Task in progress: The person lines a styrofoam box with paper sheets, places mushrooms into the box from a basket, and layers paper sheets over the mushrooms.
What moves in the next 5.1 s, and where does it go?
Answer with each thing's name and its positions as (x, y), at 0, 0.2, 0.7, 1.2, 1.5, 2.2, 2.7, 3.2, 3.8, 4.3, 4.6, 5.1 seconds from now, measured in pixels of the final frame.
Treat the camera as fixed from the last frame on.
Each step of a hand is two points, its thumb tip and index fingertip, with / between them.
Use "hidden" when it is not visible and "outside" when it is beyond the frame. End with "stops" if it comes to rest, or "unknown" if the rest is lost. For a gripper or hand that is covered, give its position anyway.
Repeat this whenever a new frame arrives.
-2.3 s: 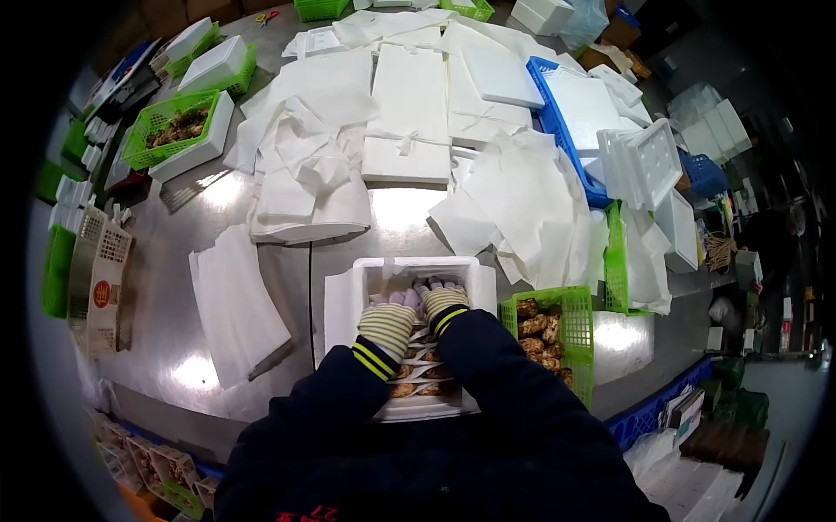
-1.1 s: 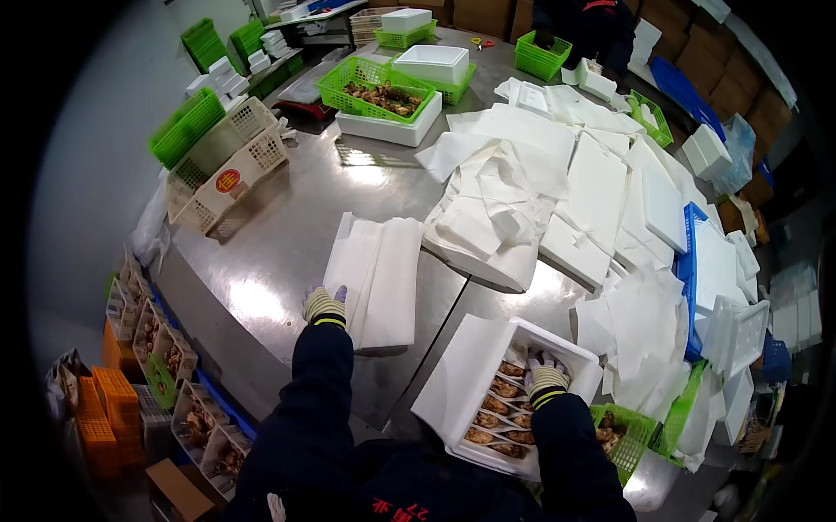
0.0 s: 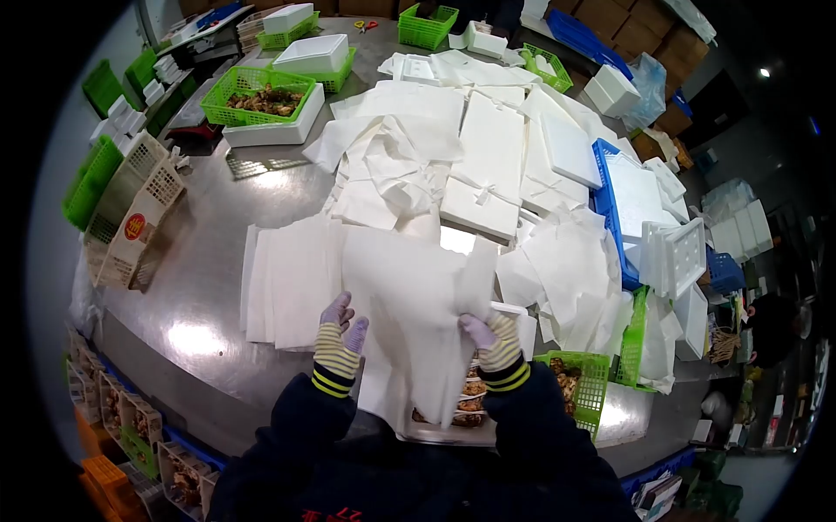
thin white paper sheet: (411, 313) (454, 306) (505, 337) (491, 325) (454, 315) (454, 321) (457, 329) (464, 332) (462, 331) stops
left hand: (362, 323)/(345, 297) (379, 306)/(353, 284) (518, 336)/(517, 311) (471, 342)/(489, 320) (455, 358)/(466, 336) (442, 326)/(446, 310) (443, 332)/(436, 322) (430, 356)/(430, 337) (449, 332)/(441, 326) (448, 332)/(441, 321) (450, 372)/(459, 354) (435, 416)/(451, 402)
right hand: (461, 318)/(455, 308) (543, 333)/(536, 302) (517, 335)/(540, 290) (504, 343)/(500, 321) (489, 324)/(492, 315) (466, 341)/(473, 326) (475, 338)/(477, 324) (479, 365)/(482, 356) (473, 347)/(476, 333) (467, 343)/(467, 327) (492, 342)/(489, 325) (467, 358)/(480, 342)

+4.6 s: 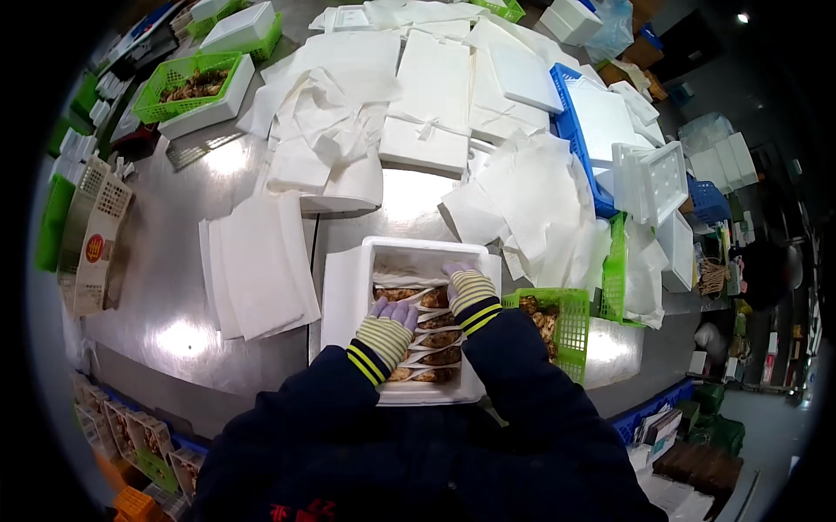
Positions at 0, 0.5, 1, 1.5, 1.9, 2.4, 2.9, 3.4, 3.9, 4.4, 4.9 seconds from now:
thin white paper sheet: (261, 266) (261, 266) (261, 266) (257, 271) (272, 282) (332, 248) (465, 251) (418, 263) (493, 298) (425, 338) (436, 343)
left hand: (405, 328)/(412, 307) (393, 379)/(408, 362) (290, 300)/(253, 280) (267, 298)/(258, 288) (271, 314)/(271, 308) (263, 290)/(267, 275) (380, 254)/(396, 238) (411, 277)/(413, 259) (364, 256)/(363, 236) (443, 310)/(447, 277) (443, 306)/(443, 268)
right hand: (449, 289)/(444, 270) (427, 309)/(439, 289) (400, 296)/(398, 274) (333, 309)/(328, 290) (284, 303)/(297, 291) (381, 244)/(372, 229) (575, 256)/(575, 226) (419, 346)/(429, 307) (476, 326)/(472, 313) (405, 324)/(406, 314) (408, 392)/(413, 376)

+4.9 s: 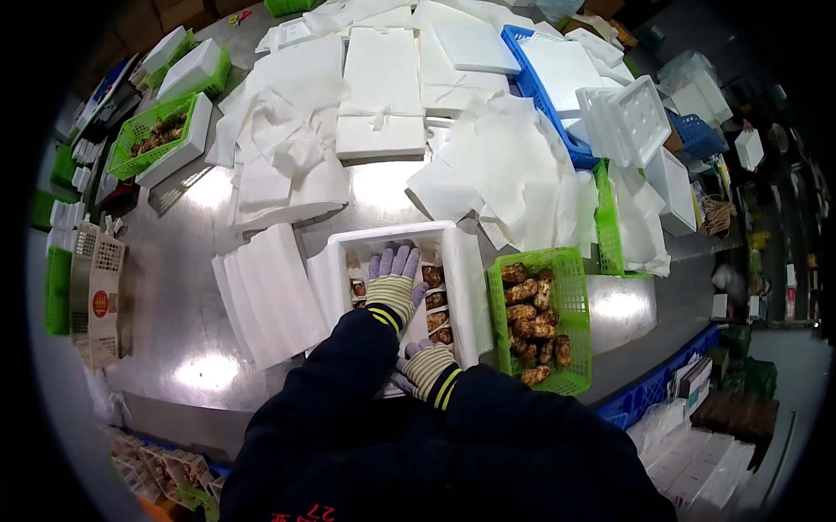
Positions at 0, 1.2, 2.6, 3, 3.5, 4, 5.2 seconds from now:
thin white paper sheet: (411, 326) (355, 292) (355, 292) (355, 292) hidden hidden hidden
thin white paper sheet: (270, 295) (270, 295) (210, 306) (238, 287) (415, 270) (394, 291) (407, 326)
left hand: (423, 287)/(414, 249) (281, 332)/(259, 323) (146, 311)/(146, 307) (308, 331)/(305, 293) (360, 265)/(382, 264) (366, 269)/(377, 264) (426, 292)/(408, 259)
right hand: (399, 380)/(403, 363) (362, 355)/(358, 350) (299, 328)/(292, 303) (287, 277)/(288, 265) (448, 255)/(433, 252) (416, 323)/(447, 269) (411, 381)/(408, 367)

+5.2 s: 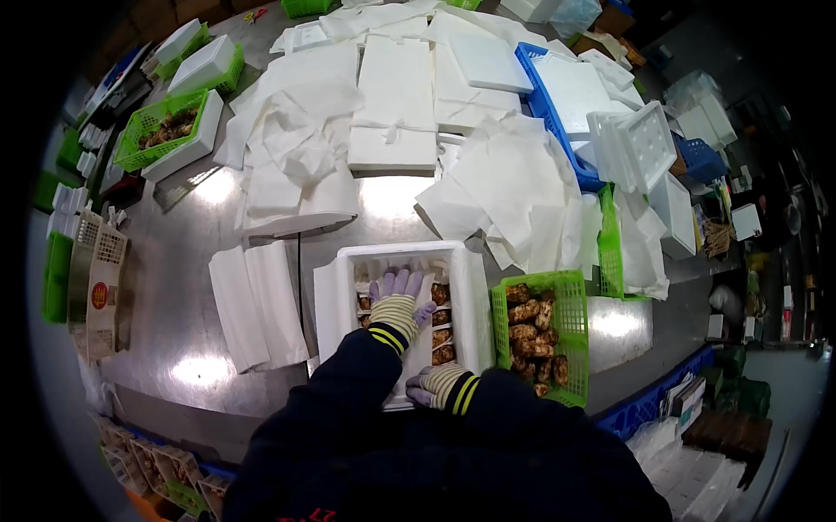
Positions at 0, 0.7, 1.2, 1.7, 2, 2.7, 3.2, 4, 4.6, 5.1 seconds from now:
long ribbed white paper sheet: (395, 102) (395, 102) (393, 100) (403, 174) (427, 209) (410, 218) (408, 280) (409, 279) (413, 267) (409, 278)
left hand: (431, 309)/(415, 276) (359, 267)/(360, 237) (360, 268)/(360, 237) (383, 260)/(341, 209) (352, 249)/(354, 230) (335, 207)/(333, 158) (367, 378)/(371, 375) (423, 407)/(426, 387) (416, 409)/(421, 389) (414, 411)/(413, 387)
right hand: (414, 395)/(410, 382) (386, 304)/(384, 275) (417, 154)/(418, 153) (467, 254)/(467, 246) (557, 271)/(511, 230) (524, 227)/(522, 194) (465, 355)/(472, 356) (412, 339)/(401, 315) (429, 398)/(432, 391) (540, 362)/(546, 341)

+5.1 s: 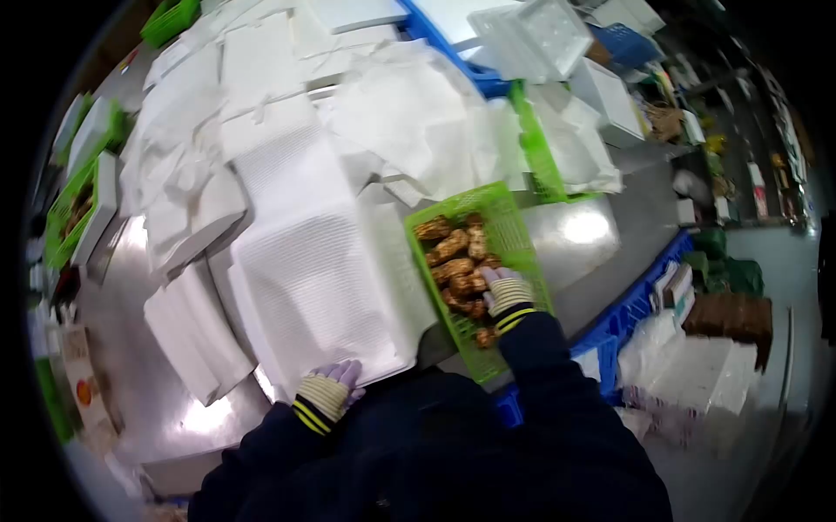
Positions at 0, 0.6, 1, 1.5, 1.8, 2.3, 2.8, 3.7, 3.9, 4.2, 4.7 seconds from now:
brown matsutake mushroom: (472, 283) (315, 367) (333, 362) (313, 370) stops
left hand: (359, 393)/(350, 367) (300, 374)/(292, 353) (326, 370)/(337, 355) (314, 362)/(316, 334) (276, 334)/(247, 303) (272, 333)/(257, 294) (294, 361)/(265, 313) (316, 378)/(317, 359) (329, 369)/(330, 354) (333, 371)/(332, 352) (336, 375)/(336, 353)
right hand: (488, 297)/(488, 271) (348, 368)/(334, 352) (376, 369)/(375, 364) (345, 245)/(374, 197) (340, 233)/(347, 215) (354, 301)/(369, 236) (380, 343)/(381, 297) (381, 343)/(389, 333) (364, 342)/(373, 326) (334, 328)/(327, 308) (359, 346)/(365, 340)

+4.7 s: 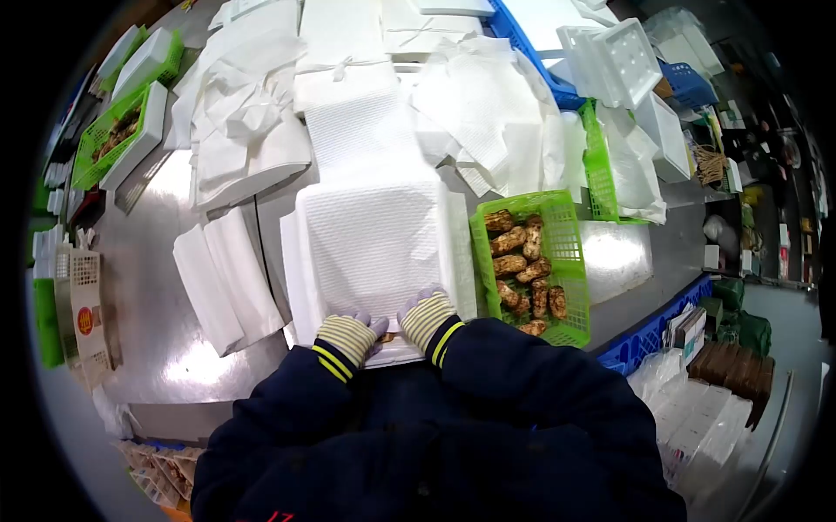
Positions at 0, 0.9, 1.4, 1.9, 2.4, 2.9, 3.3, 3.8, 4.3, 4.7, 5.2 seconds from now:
long ribbed white paper sheet: (370, 215) (376, 214) (373, 216) (374, 213) (374, 213) (382, 206) (389, 216) (388, 219) (388, 217) (383, 216) (378, 216)
brown matsutake mushroom: (508, 296) (507, 291) (397, 317) stops
left hand: (376, 346)/(380, 323) (362, 338)/(373, 316) (373, 344)/(373, 329) (388, 331)/(391, 310) (392, 334)/(393, 313) (370, 312)/(357, 282) (345, 303)/(323, 273) (345, 317)/(326, 285) (349, 321)/(331, 289) (385, 336)/(390, 308) (365, 333)/(361, 322)
right hand: (406, 321)/(411, 316) (511, 311)/(519, 283) (410, 318)/(406, 305) (409, 318)/(409, 309) (431, 242)/(448, 209) (444, 224)/(447, 215) (449, 282)/(455, 242) (433, 305)/(449, 275) (434, 305)/(442, 300) (425, 316)/(421, 289) (402, 324)/(392, 306)

